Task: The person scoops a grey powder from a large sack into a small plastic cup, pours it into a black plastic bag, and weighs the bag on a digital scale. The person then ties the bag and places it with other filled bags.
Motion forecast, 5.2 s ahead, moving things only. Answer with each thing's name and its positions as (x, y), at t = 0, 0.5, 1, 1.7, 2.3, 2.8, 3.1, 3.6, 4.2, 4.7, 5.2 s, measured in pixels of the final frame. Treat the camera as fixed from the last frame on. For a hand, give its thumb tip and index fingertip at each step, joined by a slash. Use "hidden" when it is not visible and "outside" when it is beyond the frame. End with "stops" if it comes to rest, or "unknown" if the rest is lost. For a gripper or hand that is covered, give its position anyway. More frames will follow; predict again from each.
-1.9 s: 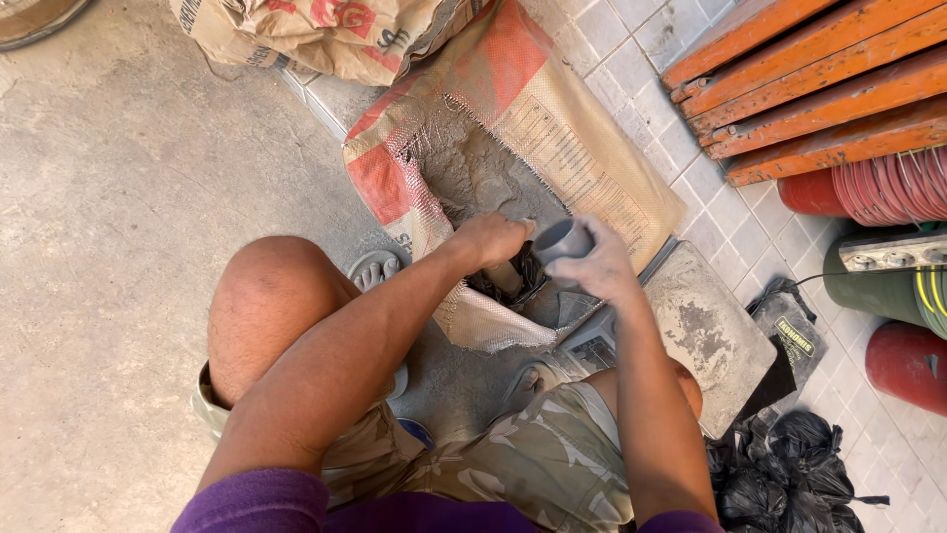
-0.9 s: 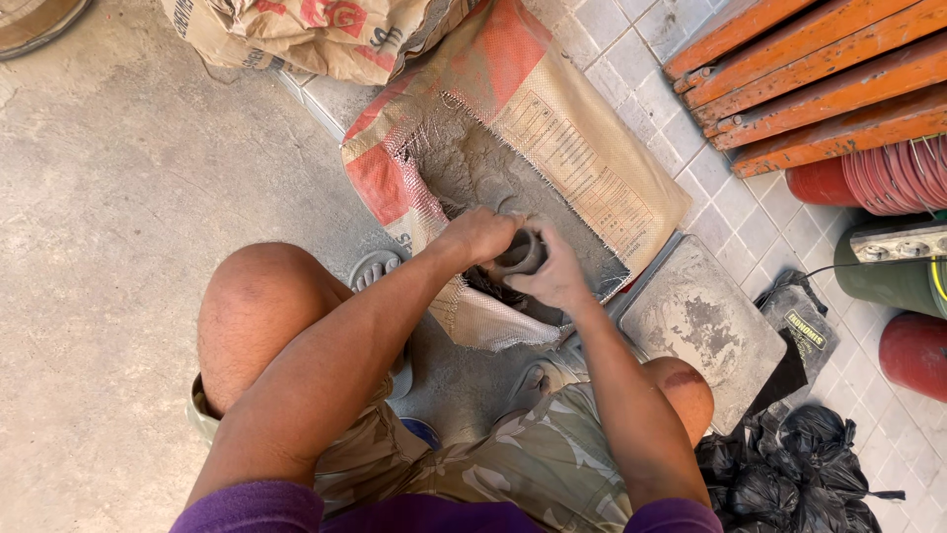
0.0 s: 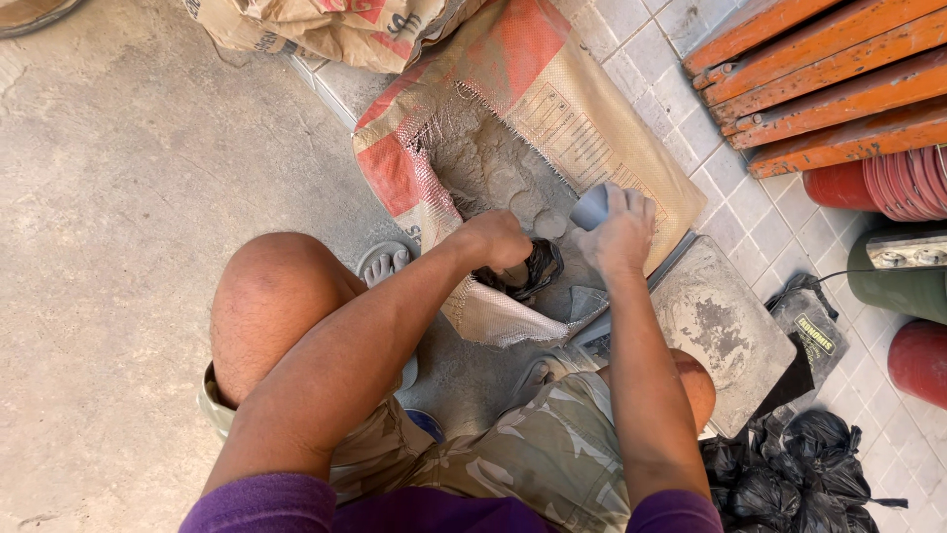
grey plastic cup: (592, 207) (552, 230) (515, 251) (577, 201) (567, 238) (523, 248) (501, 253) (582, 220) (571, 228) stops
black plastic bag: (530, 269) (522, 269) (504, 267) (515, 268) (513, 273) (493, 272) (509, 262) (521, 270) (527, 282) (560, 299) (702, 336)
left hand: (521, 243)/(512, 264) (512, 250)/(509, 262) (512, 265)/(508, 246) (516, 246)/(509, 259) (514, 229)/(517, 239) (485, 256)/(505, 254) (520, 224)/(509, 240) (510, 256)/(515, 250) (537, 251)/(530, 248) (562, 263)/(556, 257) (757, 304)/(729, 300)
right hand: (579, 236)/(607, 189) (503, 281)/(528, 257) (499, 262)/(521, 240) (568, 228)/(581, 178) (552, 270)/(568, 222) (494, 269)/(504, 252) (487, 264)/(508, 240) (555, 231)/(601, 208) (531, 281)/(542, 273) (596, 314)/(598, 314) (757, 358)/(758, 346)

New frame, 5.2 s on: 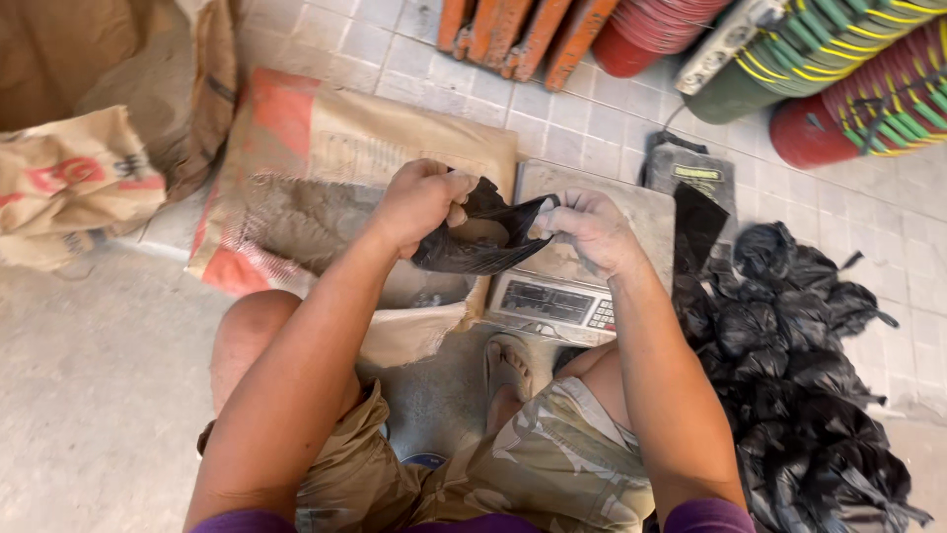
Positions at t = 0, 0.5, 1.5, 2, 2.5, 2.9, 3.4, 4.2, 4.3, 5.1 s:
black plastic bag: (476, 234) (628, 222) (641, 215) (637, 225) (600, 236) stops
left hand: (464, 185)/(465, 195) (629, 181)/(614, 177) (625, 202)/(619, 197) (647, 196)/(652, 201) (645, 198)/(649, 197) (615, 197)/(617, 191) (625, 192)/(622, 187) (615, 195)/(615, 186) (609, 185)/(606, 187) (613, 204)/(624, 199)
right hand: (536, 222)/(539, 213) (672, 217)/(677, 215) (663, 217)/(697, 213) (660, 206)/(670, 185) (614, 207)/(618, 192) (631, 224)/(627, 220) (634, 200)/(639, 199) (622, 207)/(618, 203) (623, 200)/(622, 196) (631, 213)/(633, 201)

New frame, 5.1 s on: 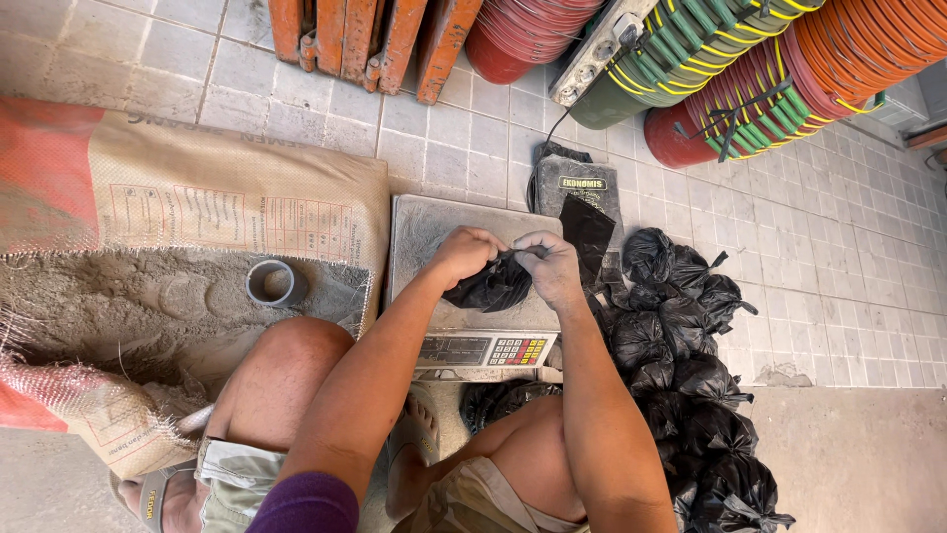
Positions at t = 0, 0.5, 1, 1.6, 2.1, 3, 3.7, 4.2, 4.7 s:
black plastic bag: (490, 283) (486, 284) (482, 272) (490, 283) (501, 282) (485, 267) (521, 320) (620, 415) (653, 440)
left hand: (497, 252)/(509, 245) (495, 248)/(493, 246) (436, 234)/(435, 241) (509, 237)/(515, 235) (512, 257)/(514, 248) (463, 215)/(460, 222) (515, 290)/(513, 282) (638, 370)/(642, 363) (691, 411)/(694, 401)
right hand: (518, 257)/(518, 244) (501, 265)/(501, 240) (536, 285)/(538, 284) (504, 248)/(497, 248) (519, 251)/(511, 242) (507, 289)/(516, 283) (528, 297)/(528, 286) (645, 391)/(655, 400) (671, 412)/(667, 414)

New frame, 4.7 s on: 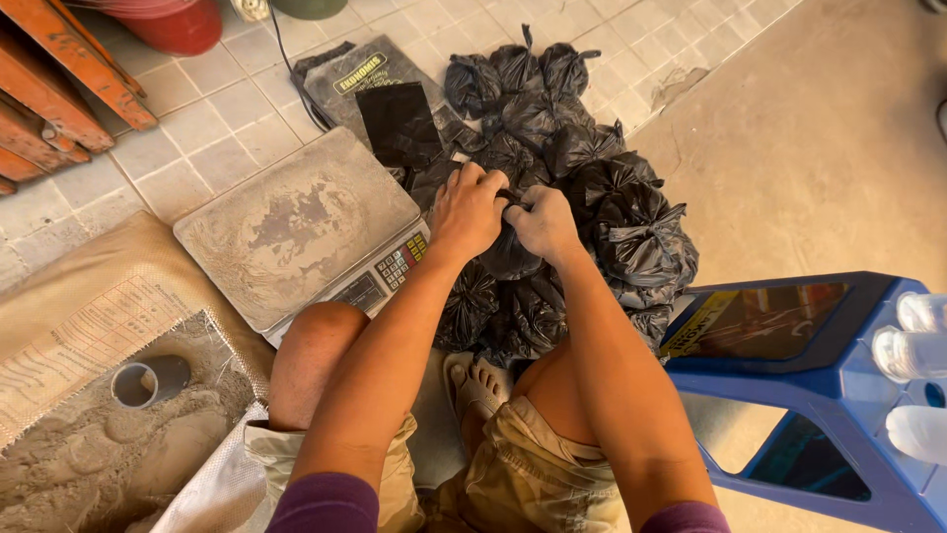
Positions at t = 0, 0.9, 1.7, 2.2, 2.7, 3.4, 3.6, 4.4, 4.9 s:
black plastic bag: (509, 249) (502, 261) (483, 296) (478, 312) (473, 313) (468, 305) stops
black plastic bag: (432, 184) (432, 184) (432, 184) (432, 184) (432, 184) (443, 190) (446, 194) (480, 203) (471, 218)
left hand: (504, 202)/(501, 192) (505, 262)/(482, 207) (490, 342)/(480, 288) (486, 314)/(477, 283) (474, 310)/(468, 289) (407, 263)/(403, 256) (405, 260)/(406, 252) (432, 256)/(418, 233) (427, 264)/(415, 233)
right hand: (518, 212)/(521, 216) (507, 229)/(511, 232) (501, 286)/(511, 297) (495, 275)/(506, 287) (481, 274)/(483, 262) (440, 226)/(442, 229) (445, 227)/(443, 228) (510, 177)/(509, 185) (503, 180)/(501, 183)

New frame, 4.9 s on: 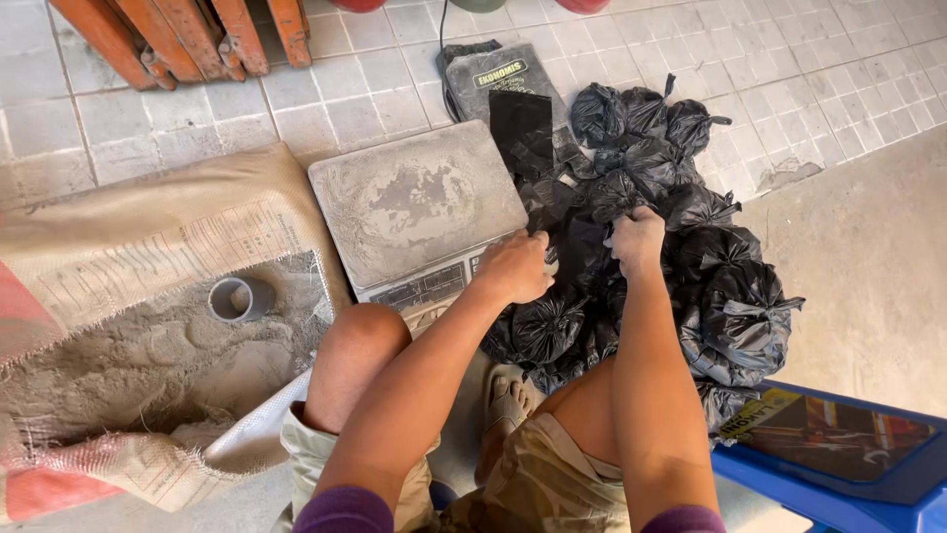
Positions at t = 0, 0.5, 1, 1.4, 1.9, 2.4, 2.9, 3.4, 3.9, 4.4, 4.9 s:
black plastic bag: (586, 244) (588, 227) (605, 242) (559, 204) (425, 197) (273, 205) (64, 297) (20, 270) (56, 259) (58, 270) (70, 279)
left hand: (548, 278)/(540, 243) (524, 281)/(513, 252) (571, 296)/(562, 247) (553, 245)/(543, 166) (402, 163)/(376, 153) (240, 211)/(199, 169) (11, 262)/outside (6, 277)/outside (57, 291)/(37, 276) (70, 274)/(59, 282) outside
right hand: (621, 217)/(617, 219) (620, 196)/(621, 196) (657, 205)/(651, 212) (606, 189)/(607, 201) (425, 214)/(426, 175) (274, 179)/(286, 185) (13, 254)/(48, 259) (43, 239)/(106, 204) (106, 239)/(113, 239) (94, 295)/(105, 279) (91, 185)/(95, 193)

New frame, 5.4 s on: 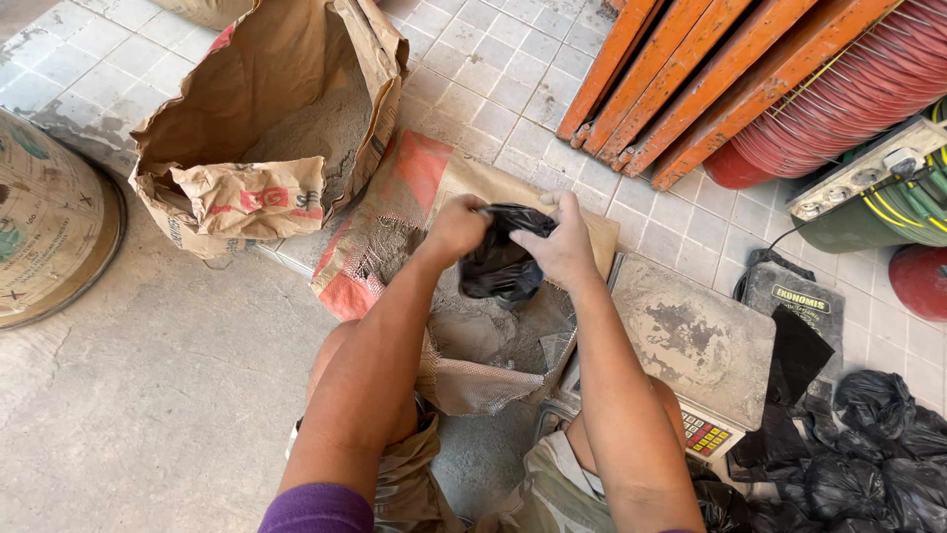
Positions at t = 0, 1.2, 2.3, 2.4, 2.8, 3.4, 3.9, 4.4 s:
grey plastic cup: hidden (510, 281) (466, 254) (446, 246) (409, 240) (399, 269) (469, 267) (462, 301)
black plastic bag: (503, 258) (458, 223) (427, 286) (424, 292) (419, 305) (431, 306) (449, 286) (446, 284)
left hand: (491, 217)/(493, 213) (430, 216)/(446, 207) (418, 319)/(420, 304) (415, 328)/(418, 319) (409, 331)/(412, 331) (411, 318)/(422, 307) (429, 287)/(439, 272) (435, 296)/(435, 270)
right hand: (515, 234)/(544, 200) (499, 280)/(530, 278) (442, 262)/(470, 249) (425, 251)/(451, 240) (393, 255)/(417, 226) (400, 266)/(407, 254) (464, 275)/(477, 252) (453, 322)/(469, 283)

